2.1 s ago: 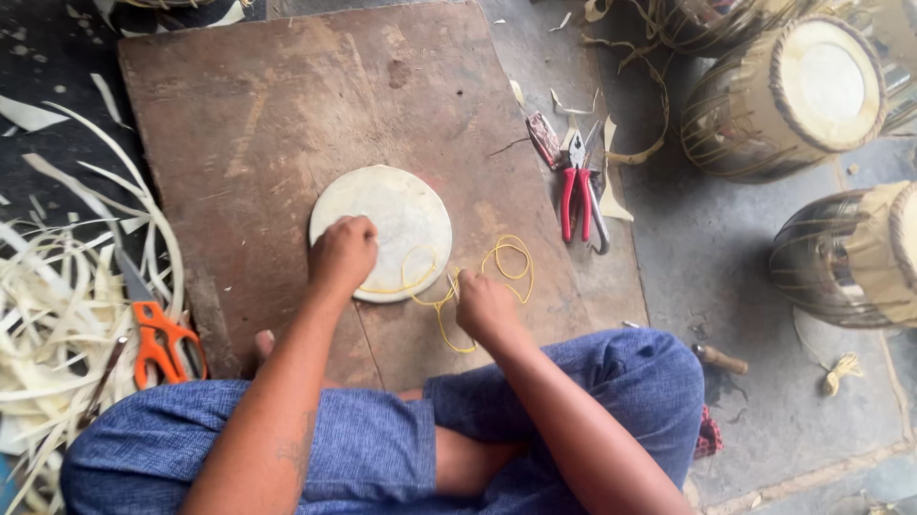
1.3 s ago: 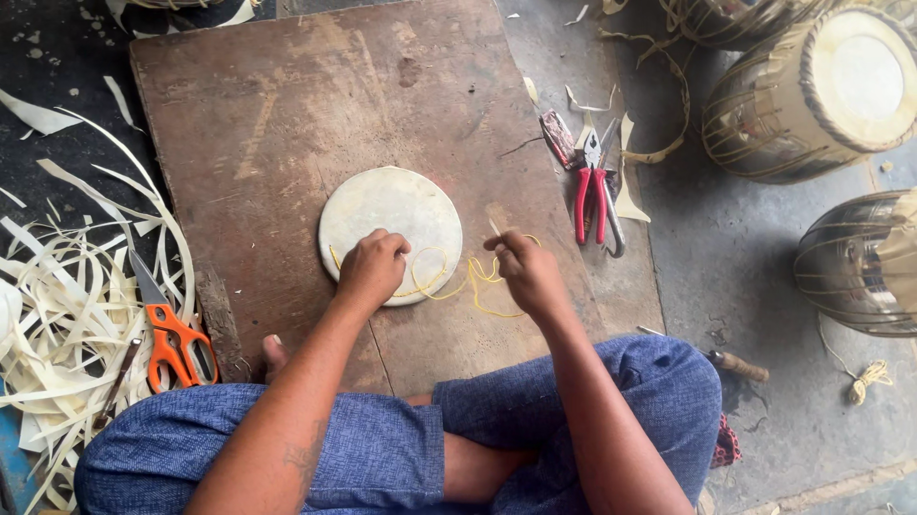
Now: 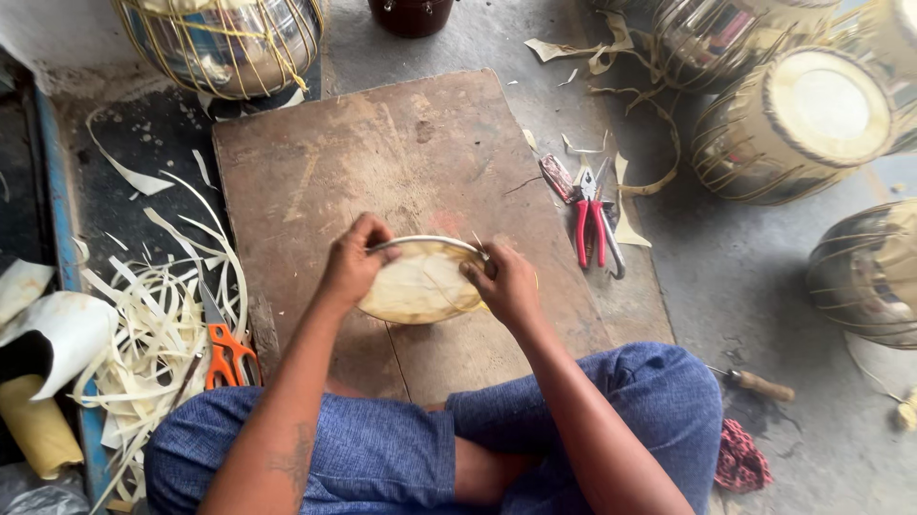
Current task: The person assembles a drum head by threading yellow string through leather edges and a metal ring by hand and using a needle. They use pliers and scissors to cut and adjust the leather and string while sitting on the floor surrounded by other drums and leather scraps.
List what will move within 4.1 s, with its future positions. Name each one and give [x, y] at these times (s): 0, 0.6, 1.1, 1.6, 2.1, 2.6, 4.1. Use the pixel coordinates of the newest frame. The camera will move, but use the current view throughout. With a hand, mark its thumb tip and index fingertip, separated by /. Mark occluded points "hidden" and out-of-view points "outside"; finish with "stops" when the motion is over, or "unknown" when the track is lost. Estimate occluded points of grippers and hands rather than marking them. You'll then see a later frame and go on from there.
round white leather drum head: [421, 279] [425, 281] [434, 274] [437, 277] [438, 277] [441, 277] [461, 309]
yellow string: hidden hidden [497, 317] [498, 312] [481, 328] [462, 327] [461, 345]
long metal needle: [477, 240] hidden hidden [495, 239] [471, 250] [444, 263] [465, 265]
left hand: [400, 246]/[387, 240] [438, 257]/[427, 256] [419, 247]/[403, 233] [417, 242]/[414, 226] [418, 245]/[416, 228] [426, 249]/[426, 233] [454, 299]/[458, 286]
right hand: [466, 266]/[473, 247] [472, 263]/[477, 258] [476, 257]/[481, 256] [477, 258]/[482, 253] [471, 284]/[458, 275] [445, 281]/[448, 279] [488, 268]/[492, 264]

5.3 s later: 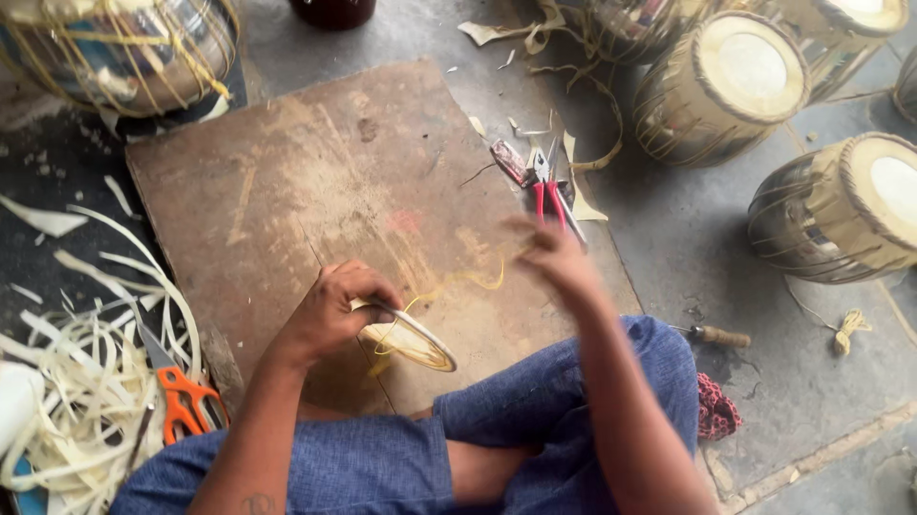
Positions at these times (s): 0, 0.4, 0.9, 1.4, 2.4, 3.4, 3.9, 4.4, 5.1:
round white leather drum head: [404, 336] [397, 337] [405, 331] [410, 342] [386, 348] [368, 346] [367, 342] [369, 333] [398, 335]
yellow string: [456, 282] [464, 266] [459, 267] [412, 305] [417, 310] [414, 317] [452, 312] [450, 311] [405, 295]
left hand: [391, 318]/[396, 306] [386, 324]/[389, 307] [393, 322]/[397, 306] [397, 329]/[398, 313] [468, 411]/[489, 386] [338, 388]/[355, 372] [341, 400]/[359, 389] [353, 393]/[368, 380] [386, 324]/[394, 313]
right hand: [520, 268]/[510, 229] [548, 215]/[547, 225] [512, 230]/[513, 241] [425, 318]/[424, 316] [421, 288]/[423, 297] [451, 321]/[434, 314] [429, 381]/[414, 382] [423, 380]/[412, 386] [443, 327]/[428, 323]

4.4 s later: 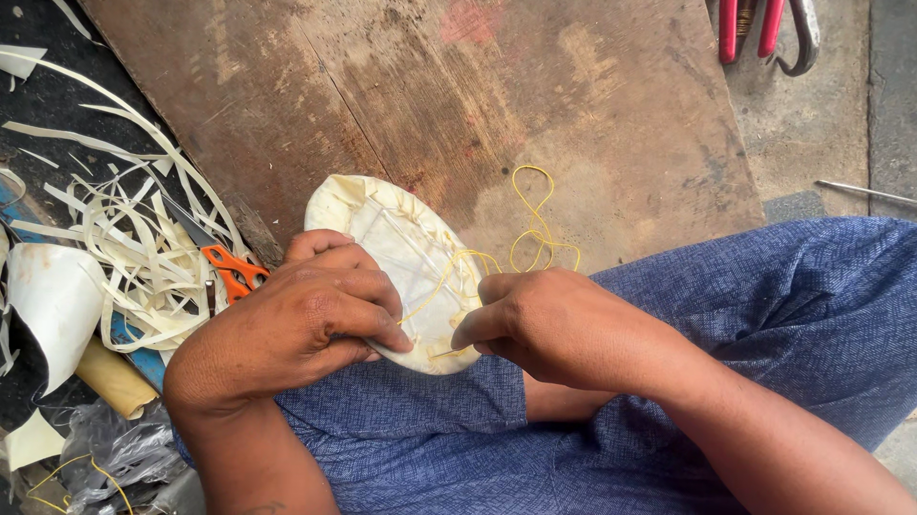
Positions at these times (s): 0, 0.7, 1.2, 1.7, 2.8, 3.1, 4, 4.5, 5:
round white leather drum head: [401, 272] [439, 296] [415, 295] [418, 304] [359, 156] [355, 161] [343, 163] [422, 159] [307, 159]
yellow string: [530, 233] [457, 212] [475, 194] [520, 325] [361, 157] [368, 167] [469, 60] [425, 90] [461, 45]
long metal needle: [453, 295] hidden hidden hidden [430, 265] [505, 300] hidden hidden hidden
left hand: [379, 367]/[398, 352] [422, 275]/[434, 257] [432, 250]/[440, 243] [442, 258]/[436, 246] [297, 106]/[294, 95] [306, 119]/[292, 87] [268, 106]/[259, 89] [410, 159]/[402, 120] [235, 97]/[222, 74]
right hand: [478, 348]/[463, 349] [515, 265]/[492, 262] [520, 247]/[507, 238] [515, 250]/[494, 252] [453, 311]/[463, 304] [506, 285]/[477, 258] [711, 96]/[715, 91] [459, 194]/[472, 143] [621, 95]/[628, 88]

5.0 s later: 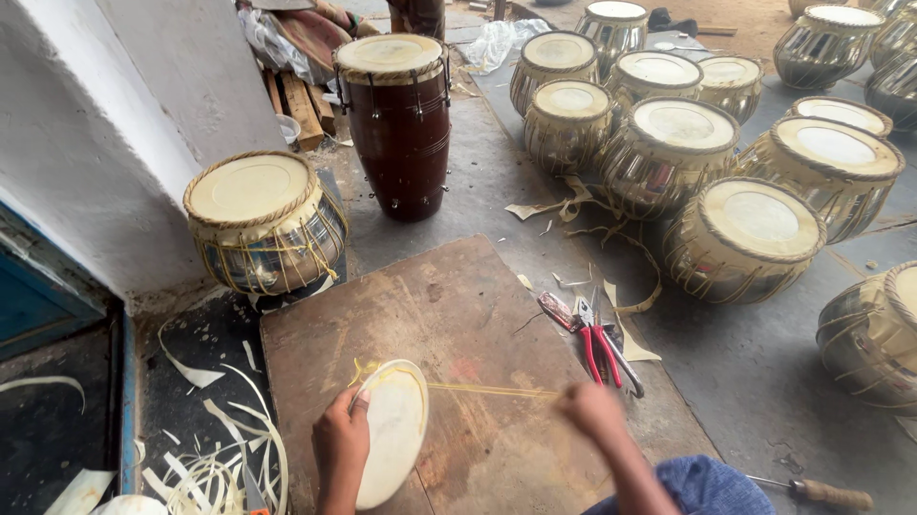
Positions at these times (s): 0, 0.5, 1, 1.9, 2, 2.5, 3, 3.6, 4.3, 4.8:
round white leather drum head: [388, 433] [432, 415] [400, 425] [439, 419] [439, 421] [412, 487] [428, 485] [415, 461] stops
yellow string: [470, 388] [452, 394] [495, 425] [499, 410] [499, 413] [509, 479] [548, 464] [569, 456] [543, 458] [546, 457]
left hand: [366, 397]/[361, 391] [440, 418]/[435, 409] [394, 407]/[387, 395] [448, 429]/[441, 412] [419, 414]/[428, 412] [454, 437]/[453, 439] [439, 430]/[437, 413] [467, 508]/[450, 450] [474, 486]/[458, 444] [467, 497]/[466, 451]
right hand: [558, 405]/[563, 404] [465, 426]/[470, 411] [556, 443]/[556, 442] [469, 447]/[468, 448] [480, 459]/[474, 461] [588, 432]/[587, 419] [471, 487]/[487, 464] [483, 473]/[495, 472] [476, 461]/[475, 476] [491, 450]/[490, 460]

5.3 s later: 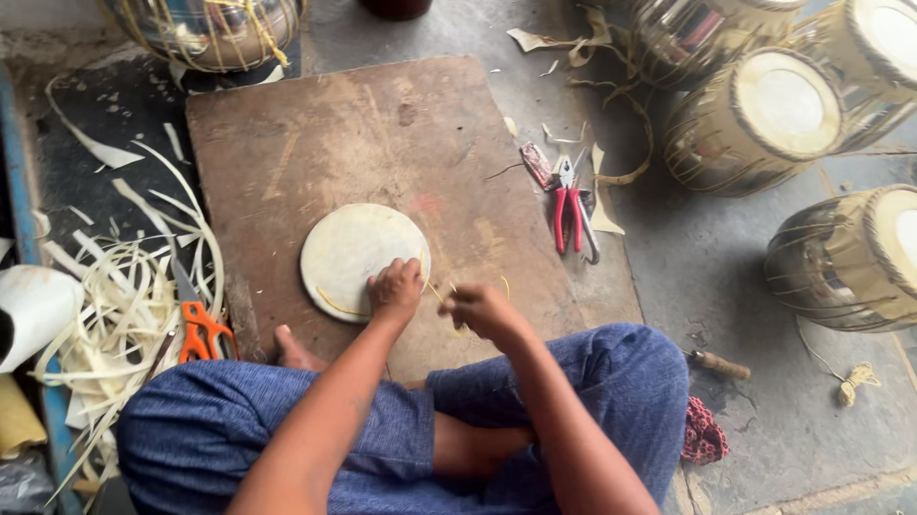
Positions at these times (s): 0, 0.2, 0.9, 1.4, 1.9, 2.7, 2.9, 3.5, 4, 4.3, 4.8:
yellow string: [447, 298] [457, 324] [417, 292] [465, 276] [456, 290] [551, 266] [457, 266] [426, 304] [439, 311] [482, 246] [485, 241]
long metal needle: hidden hidden [413, 284] [407, 274] [393, 266] hidden hidden [415, 247] [538, 202] [608, 177] [415, 260]
left hand: [419, 277]/[416, 271] [427, 290]/[432, 291] [399, 287]/[395, 284] [404, 288]/[401, 284] [405, 288]/[401, 288] [410, 291]/[404, 289] [407, 291]/[403, 288] [407, 299]/[404, 294] stops
right hand: [444, 303]/[441, 310] [462, 301]/[465, 290] [423, 296]/[429, 294] [430, 296]/[437, 290] [409, 281]/[418, 270] [784, 227]/[808, 244] [719, 229]/[735, 213] [403, 249]/[413, 246] [452, 263]/[447, 264] [570, 200]/[572, 198] [425, 275]/[432, 267]

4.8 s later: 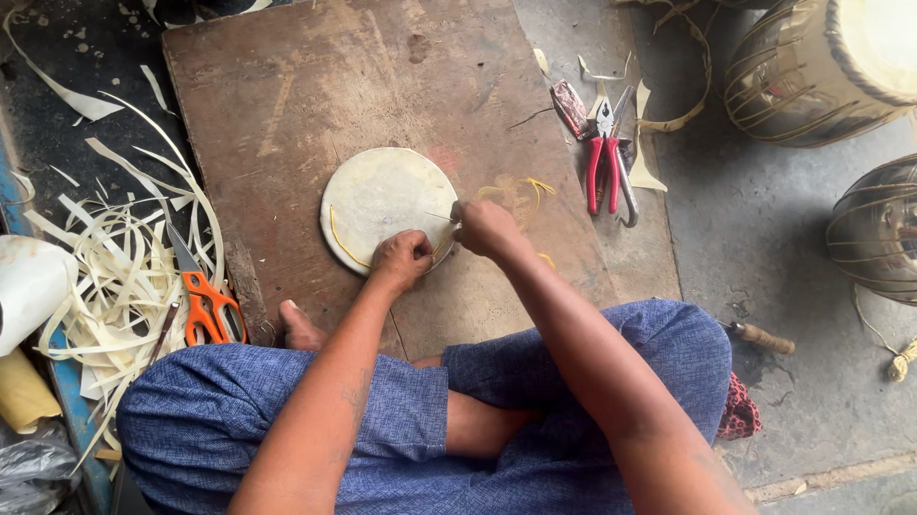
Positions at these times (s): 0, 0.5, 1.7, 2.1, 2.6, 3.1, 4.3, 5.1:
yellow string: [519, 195] [502, 256] [443, 246] [440, 246] [446, 266] [453, 257] stops
long metal needle: [438, 216] [485, 178] hidden [440, 239] [416, 218] hidden hidden hidden
right hand: [449, 233]/[457, 223] [473, 209]/[470, 212] [465, 270]/[470, 268] [466, 266]/[468, 260] [435, 231]/[441, 227] [492, 219]/[488, 218] [449, 232]/[468, 232] [451, 239]/[447, 235]

